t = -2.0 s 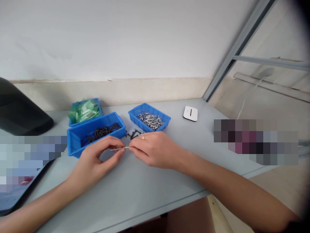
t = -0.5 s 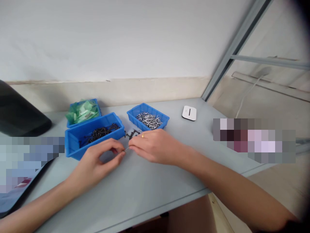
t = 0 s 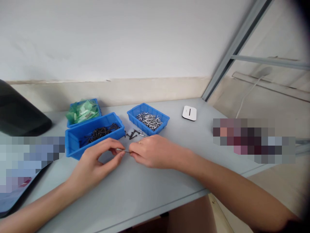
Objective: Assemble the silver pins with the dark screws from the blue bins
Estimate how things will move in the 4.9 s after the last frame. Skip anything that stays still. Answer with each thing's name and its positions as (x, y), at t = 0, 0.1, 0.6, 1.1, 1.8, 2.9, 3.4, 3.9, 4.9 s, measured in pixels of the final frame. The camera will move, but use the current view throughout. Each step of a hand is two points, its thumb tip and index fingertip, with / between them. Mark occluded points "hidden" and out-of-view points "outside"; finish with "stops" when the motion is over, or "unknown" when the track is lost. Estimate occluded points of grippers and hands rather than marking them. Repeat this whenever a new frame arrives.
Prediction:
silver rivet pin: (124, 151) (124, 151) (126, 147) (127, 156) (126, 156) (121, 149) (126, 154) (127, 155) (126, 153)
left hand: (122, 152)/(123, 152) (122, 152)/(123, 151) (122, 151)/(123, 151) (126, 158)/(127, 161) (125, 158)/(126, 162) (120, 151)/(121, 150) (126, 156)/(126, 158) (126, 156)/(127, 159) (125, 155)/(128, 156)
right hand: (133, 154)/(137, 156) (133, 154)/(137, 155) (134, 146)/(136, 148) (131, 153)/(134, 155) (130, 154)/(132, 156) (134, 147)/(136, 150) (131, 150)/(133, 154) stops

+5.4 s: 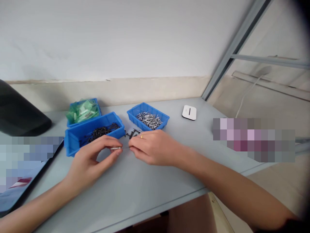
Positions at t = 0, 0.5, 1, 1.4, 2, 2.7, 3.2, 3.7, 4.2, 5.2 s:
silver rivet pin: (119, 148) (121, 149) (125, 149) stops
left hand: (118, 150)/(120, 150) (119, 151)/(122, 151) (122, 152)/(124, 152) (123, 154)/(126, 154) (123, 155)/(126, 154) (123, 153)/(125, 154) (123, 154)/(125, 155) (124, 154)/(126, 155) (122, 151)/(124, 151) (123, 152)/(124, 154)
right hand: (133, 148)/(134, 150) (133, 151)/(135, 153) (132, 147)/(134, 149) (132, 147)/(133, 149) (132, 147)/(133, 150) (132, 147)/(133, 149) (132, 147)/(134, 149) (132, 147)/(134, 150) (133, 145)/(134, 148) (131, 148)/(127, 150)

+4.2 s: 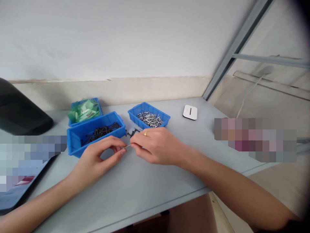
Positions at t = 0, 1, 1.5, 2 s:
right hand: (135, 144)/(136, 147) (132, 148)/(129, 149) (129, 150)/(130, 149) (134, 141)/(134, 143)

